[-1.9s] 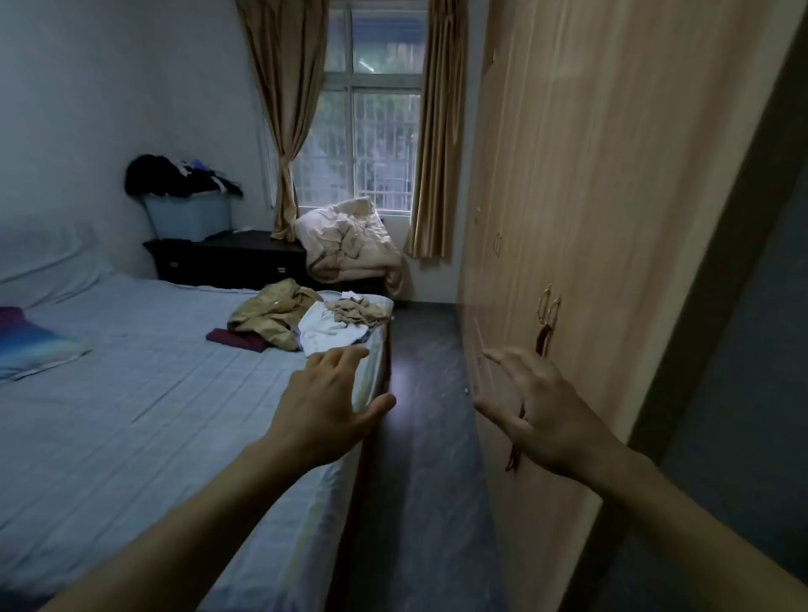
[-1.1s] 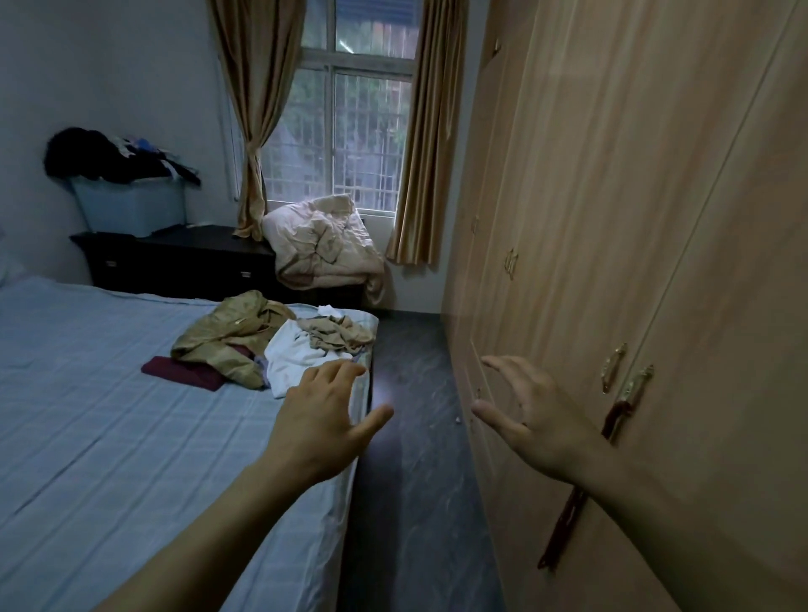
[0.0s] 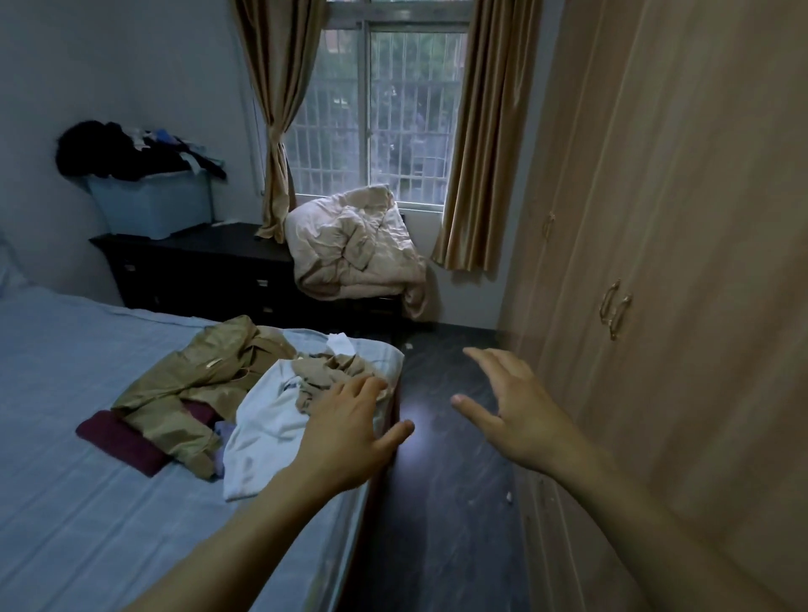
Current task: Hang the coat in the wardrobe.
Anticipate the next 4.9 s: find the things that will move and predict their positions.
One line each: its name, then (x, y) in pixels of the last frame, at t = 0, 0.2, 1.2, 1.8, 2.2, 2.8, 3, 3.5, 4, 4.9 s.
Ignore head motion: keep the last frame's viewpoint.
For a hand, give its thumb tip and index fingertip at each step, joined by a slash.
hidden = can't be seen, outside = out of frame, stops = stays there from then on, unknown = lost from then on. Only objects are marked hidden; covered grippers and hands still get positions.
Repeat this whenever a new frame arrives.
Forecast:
left hand: (413, 422)/(390, 388) (417, 350)/(399, 332) (457, 247)/(442, 241) (434, 225)/(422, 222) (422, 217)/(407, 216) (379, 214)/(363, 214) (360, 209)/(341, 212) (316, 217)/(299, 224) (294, 221)/(280, 230) (235, 273)/(225, 280)
right hand: (453, 395)/(467, 341) (450, 342)/(464, 307) (471, 247)/(474, 234) (449, 221)/(449, 212) (435, 209)/(430, 206) (390, 206)/(381, 205) (369, 203)/(358, 203) (319, 213)/(306, 209) (285, 216)/(269, 214) (212, 256)/(192, 259)

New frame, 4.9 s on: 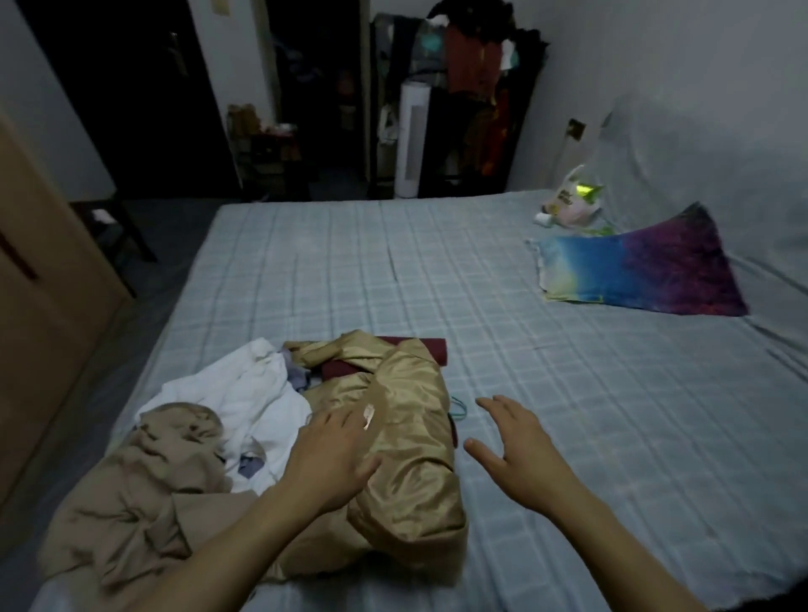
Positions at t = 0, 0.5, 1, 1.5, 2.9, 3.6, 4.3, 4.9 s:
khaki coat on a pink hanger: (385, 454) (385, 454) (385, 454) (385, 454) (421, 353) hidden hidden hidden
left hand: (382, 452)/(370, 404) (376, 434)/(341, 435) (356, 435)/(327, 432) (360, 448)/(335, 442) (345, 309)/(348, 287) unknown
right hand: (464, 437)/(478, 393) (418, 390)/(412, 359) (385, 388)/(372, 369) (376, 399)/(366, 388) (441, 277)/(446, 277) (322, 122)/(328, 102) unknown

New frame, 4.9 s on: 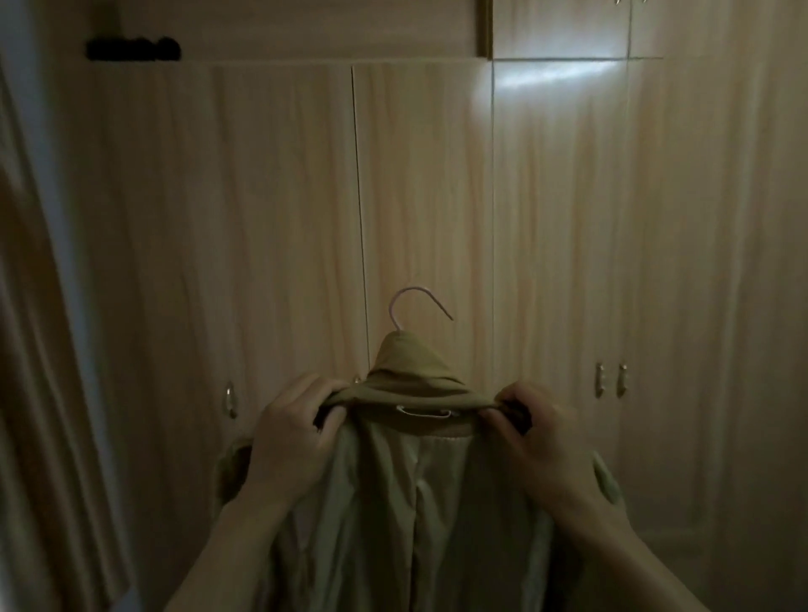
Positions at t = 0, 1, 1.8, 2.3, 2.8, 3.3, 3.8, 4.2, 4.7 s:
khaki coat on a pink hanger: (414, 505) (332, 448) (343, 417) (335, 414) (323, 426) (343, 441) (406, 453) (445, 457) (450, 450)
wooden wardrobe door, right-hinged: (425, 265) (425, 265) (425, 265) (391, 310) (394, 309) (408, 316) (456, 321) (495, 314) (498, 309)
left hand: (345, 403)/(349, 396) (309, 410)/(311, 409) (319, 391)/(322, 391) (313, 384)/(315, 392) (299, 396)/(302, 400) (339, 406)/(345, 410) (399, 418)/(407, 420) (431, 419)/(437, 421) (434, 410)/(439, 408)
right hand: (487, 411)/(496, 414) (368, 410)/(368, 408) (361, 382)/(366, 381) (365, 391)/(371, 368) (363, 397)/(366, 370) (393, 418)/(398, 407) (460, 437)/(464, 411) (505, 437)/(524, 395) (504, 426)/(522, 392)

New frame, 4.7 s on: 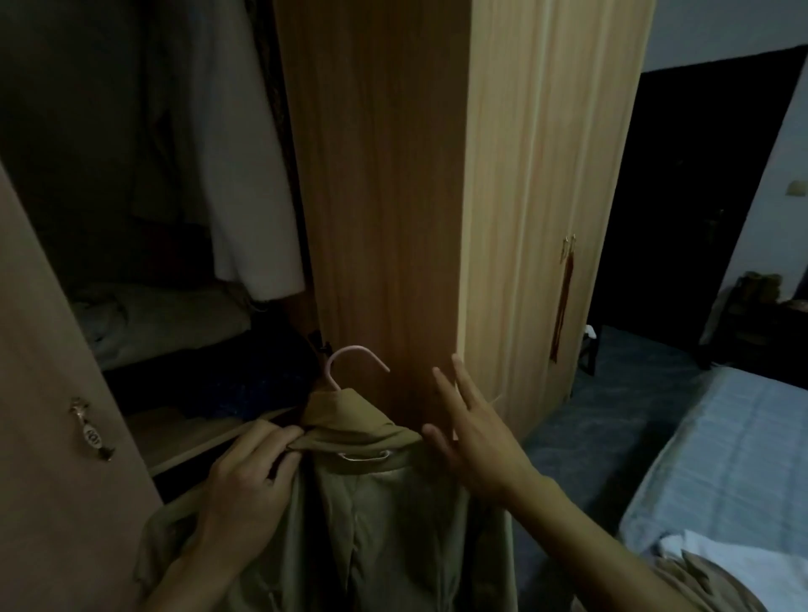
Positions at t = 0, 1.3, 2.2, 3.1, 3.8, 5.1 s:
khaki coat on a pink hanger: (360, 524) (108, 464) (159, 418) outside outside outside
wooden wardrobe door, right-hinged: (385, 227) (214, 197) (214, 197) hidden hidden hidden
wooden wardrobe door, left-hinged: (44, 429) outside outside hidden hidden hidden
left hand: (296, 448)/(301, 435) (22, 351)/(62, 342) (85, 356)/(77, 364) outside unknown
right hand: (422, 425)/(434, 361) (181, 390)/(167, 382) (206, 363)/(203, 357) outside outside outside

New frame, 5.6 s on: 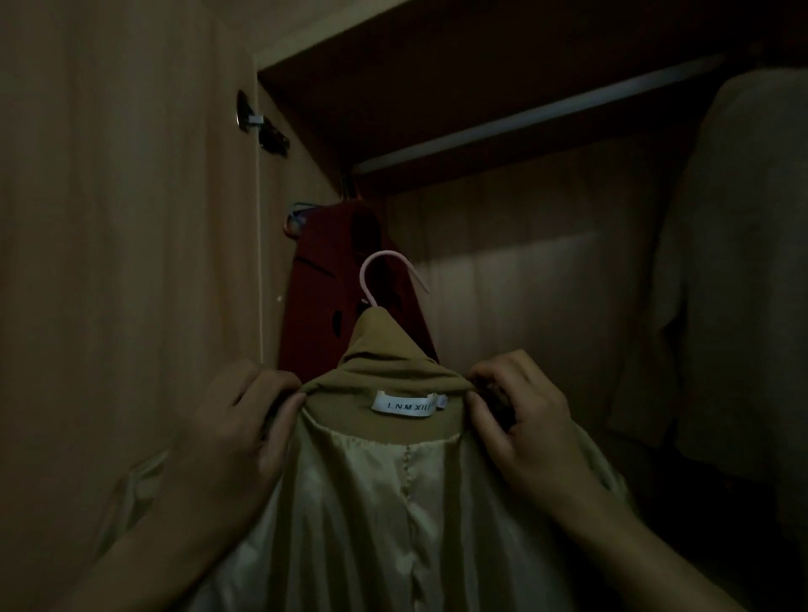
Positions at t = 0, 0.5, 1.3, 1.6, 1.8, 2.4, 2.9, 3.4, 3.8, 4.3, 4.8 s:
khaki coat on a pink hanger: (385, 511) (355, 377) (364, 281) (359, 252) (360, 253) (368, 282) (365, 316) (358, 333) (377, 341) (353, 398) (353, 398)
left hand: (297, 393)/(295, 388) (306, 286)/(300, 284) unknown
right hand: (469, 396)/(466, 379) (430, 290)/(428, 285) (404, 221)/(404, 219) (396, 196)/(396, 191) (393, 201)/(393, 195) (384, 273)/(391, 240) (382, 316)/(396, 285) (382, 338)/(398, 306) (410, 348)/(421, 316) (437, 389)/(454, 351) (490, 492)/(509, 416)

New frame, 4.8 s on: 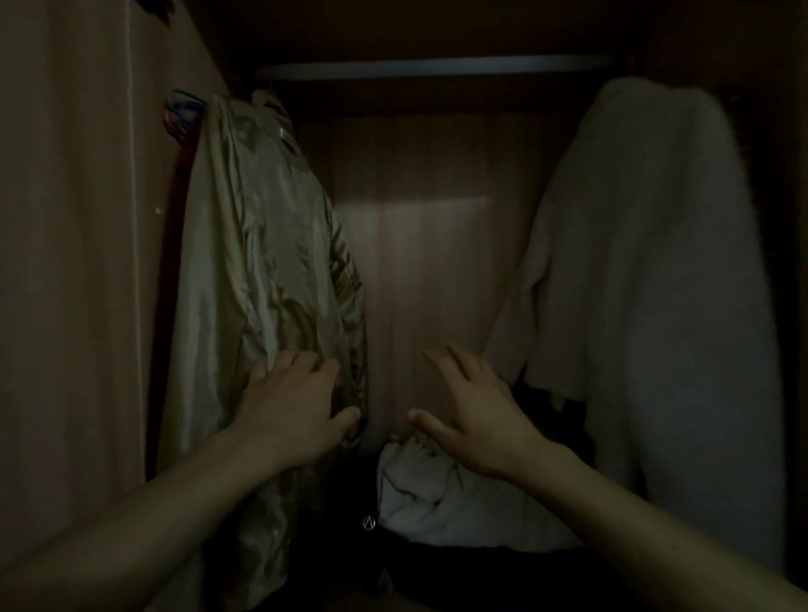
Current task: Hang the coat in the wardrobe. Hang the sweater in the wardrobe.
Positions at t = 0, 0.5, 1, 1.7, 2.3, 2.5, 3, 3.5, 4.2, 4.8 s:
left hand: (365, 403)/(339, 363) (422, 528)/(384, 454) outside unknown
right hand: (412, 409)/(425, 347) (511, 579)/(502, 455) outside unknown

